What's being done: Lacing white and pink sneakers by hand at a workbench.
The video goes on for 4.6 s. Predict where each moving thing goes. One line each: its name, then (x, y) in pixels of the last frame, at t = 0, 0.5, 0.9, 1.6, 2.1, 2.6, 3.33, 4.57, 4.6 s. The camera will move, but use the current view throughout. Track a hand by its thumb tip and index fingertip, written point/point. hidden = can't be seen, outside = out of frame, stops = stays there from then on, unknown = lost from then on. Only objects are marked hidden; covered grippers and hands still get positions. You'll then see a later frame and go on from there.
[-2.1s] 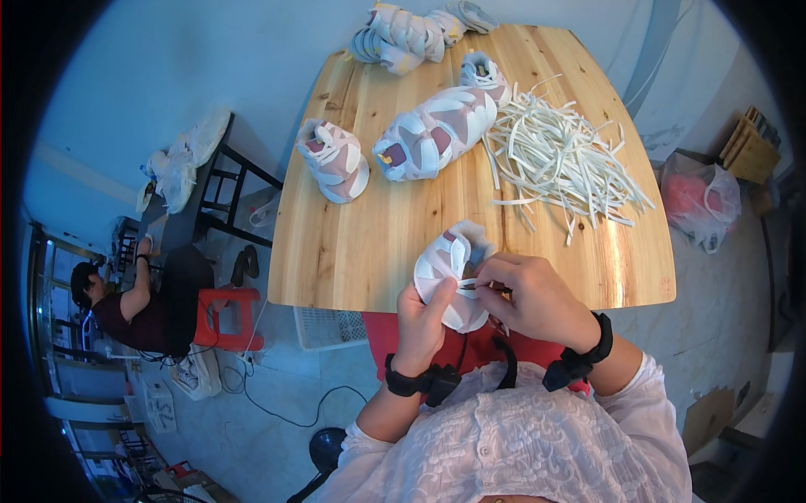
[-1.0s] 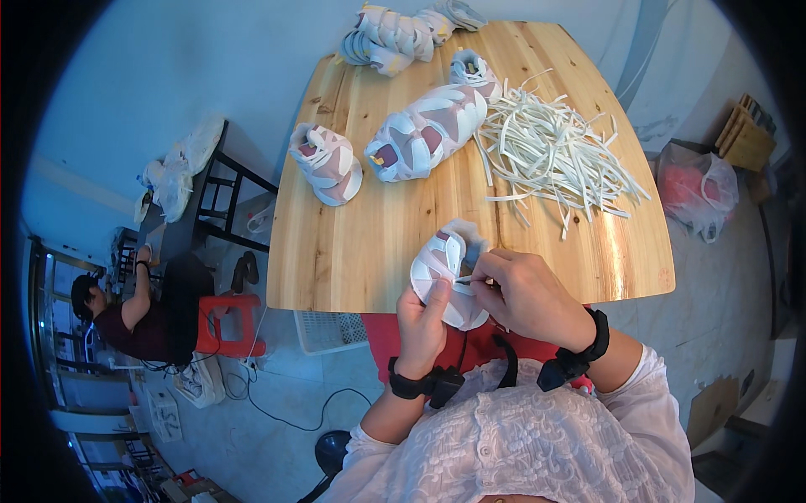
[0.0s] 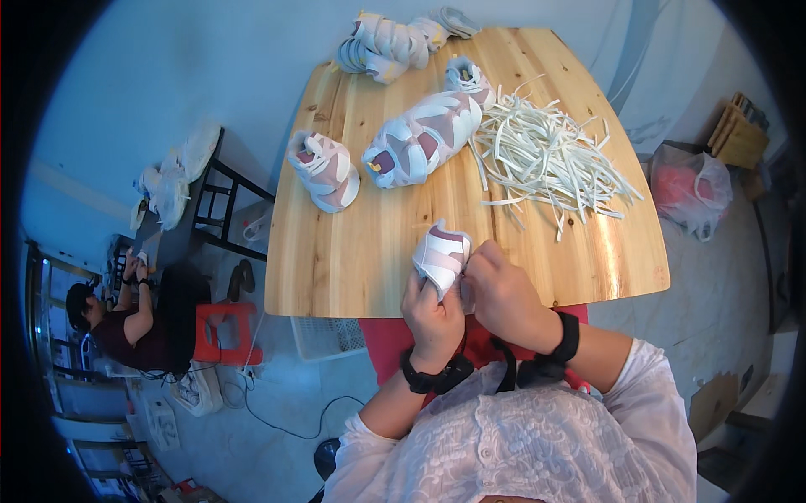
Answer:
white and pink sneaker upper: (442, 258) (431, 251) (435, 244) (430, 242) (433, 248) (437, 249) (437, 250) (434, 257) (434, 257)
thin black lacing tool: (460, 280) (456, 277) (455, 263) (449, 249) (454, 257) (456, 258) hidden (451, 263) (451, 263)
flat white shoelace: hidden hidden hidden (458, 301) (464, 310) (464, 314) hidden (472, 322) (473, 322)
left hand: (452, 275)/(448, 256) (436, 268)/(432, 253) (445, 264)/(444, 251) (439, 257)/(433, 243) (435, 256)/(433, 243) (432, 259)/(431, 239) (435, 261)/(437, 246) stops
right hand: (467, 281)/(472, 271) (465, 285)/(454, 273) (464, 268)/(457, 262) (462, 255)/(458, 255) (469, 263)/(473, 259) (474, 267)/(477, 264) (454, 276)/(455, 274) (469, 270)/(473, 265) (469, 270)/(472, 265)

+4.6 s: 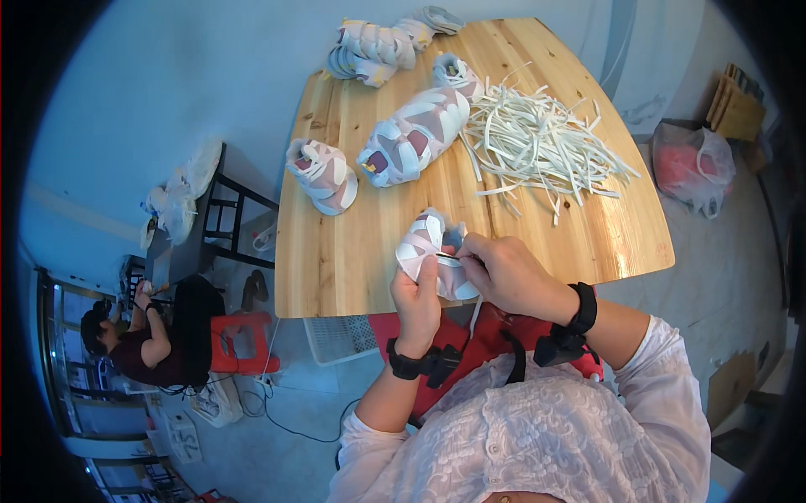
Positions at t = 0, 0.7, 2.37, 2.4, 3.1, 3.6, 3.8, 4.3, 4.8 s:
white and pink sneaker upper: (432, 251) (436, 250) (453, 252) (453, 254) (441, 254) (415, 253) (411, 254) (415, 253) (485, 259)
thin black lacing tool: (448, 255) (451, 258) (496, 251) (494, 252) (545, 216) (574, 196) (547, 186) (582, 175) (546, 245)
flat white shoelace: (475, 312) (480, 313) (483, 311) (490, 320) hidden hidden hidden hidden hidden
flat white shoelace: hidden hidden hidden hidden hidden hidden hidden (569, 159) (600, 204)
left hand: (431, 256)/(435, 240) (431, 261)/(439, 245) (438, 251)/(442, 233) (441, 254)/(445, 233) (424, 254)/(425, 232) (395, 255)/(397, 234) (391, 256)/(395, 238) (395, 261)/(399, 244) (468, 269)/(482, 247)
right hand: (466, 261)/(470, 256) (469, 264)/(466, 261) (475, 257)/(475, 243) (474, 258)/(473, 245) (553, 278)/(547, 277) (563, 202)/(565, 189) (541, 192)/(541, 176) (562, 172)/(565, 157) (531, 241)/(529, 234)

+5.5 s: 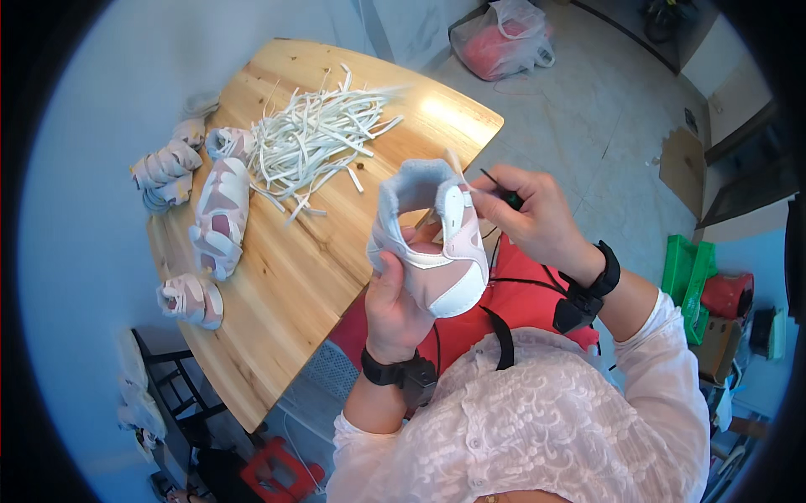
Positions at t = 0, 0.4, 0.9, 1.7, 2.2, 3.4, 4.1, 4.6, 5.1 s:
white and pink sneaker upper: (429, 236) (267, 244) (217, 290) (341, 213) (392, 98) (412, 111) (277, 320) (266, 322) (281, 317)
thin black lacing tool: (502, 191) (416, 170) (470, 100) hidden hidden hidden hidden (258, 297) (295, 258)
flat white shoelace: hidden hidden hidden hidden (434, 239) (458, 185) (384, 233) (247, 333) (292, 305)
flat white shoelace: (456, 170) (380, 151) hidden hidden hidden hidden hidden hidden hidden
left hand: (376, 261)/(406, 233) (255, 297)/(245, 249) (205, 335)/(200, 289) (283, 224)/(303, 205) (410, 107)/(403, 113) (431, 122)/(402, 102) (269, 330)/(269, 314) (257, 336)/(265, 313) (266, 319)/(267, 308)
right hand: (476, 204)/(470, 197) (395, 175)/(389, 166) (450, 101)/(455, 94) (522, 126)/(524, 135) (456, 239)/(456, 243) (477, 177)/(477, 183) (229, 157)/(241, 164) (257, 321)/(268, 317) (300, 288)/(315, 289)

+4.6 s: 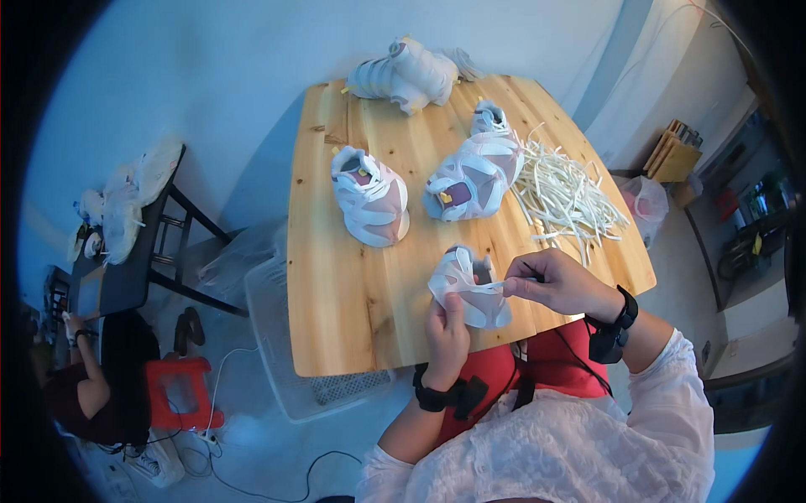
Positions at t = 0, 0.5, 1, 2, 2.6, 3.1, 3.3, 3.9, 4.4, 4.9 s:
white and pink sneaker upper: (469, 288) (487, 295) (472, 286) (524, 287) (518, 290) (516, 288) (513, 290) (514, 280) (511, 276) (499, 271)
thin black lacing tool: (533, 272) (557, 268) (556, 270) (553, 273) (561, 276) (543, 295) (540, 296) hidden hidden (514, 279)
flat white shoelace: (491, 288) (530, 297) (538, 238) hidden (551, 286) (548, 284) (548, 284) (574, 259) stops
left hand: (452, 292)/(465, 279) (479, 287)/(474, 277) (467, 285)/(455, 272) (525, 299)/(515, 281) (520, 298)/(511, 287) (521, 300)/(511, 290) (520, 301)/(509, 290) (520, 294)/(519, 284) (514, 287)/(509, 279) (504, 283)/(498, 277)
right hand: (510, 287)/(507, 290) (546, 290)/(544, 299) (550, 248)/(547, 232) (544, 288)/(537, 287) (559, 290)/(559, 277) (554, 299)/(555, 294) (553, 300)/(555, 296) (528, 295)/(528, 292) (531, 289)/(527, 283) (524, 282)/(524, 282)

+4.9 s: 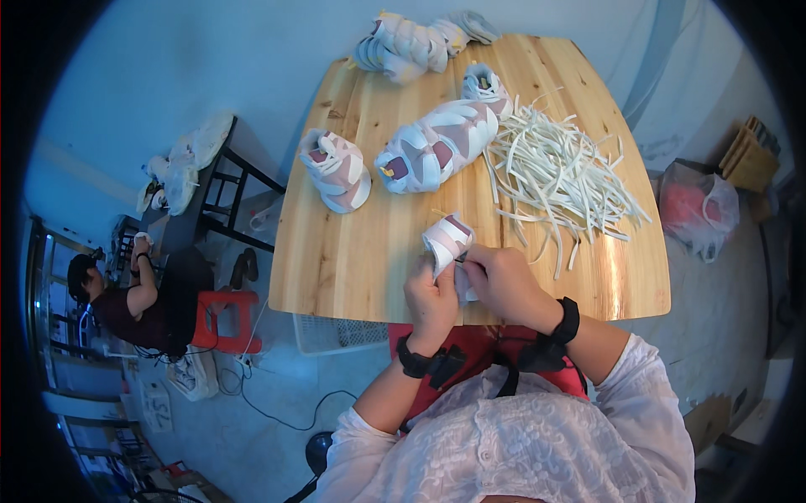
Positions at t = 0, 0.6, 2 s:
flat white shoelace: (539, 250) (542, 243) (493, 243)
right hand: (471, 266)/(472, 266) (478, 271)/(482, 265) (481, 274)/(488, 271)

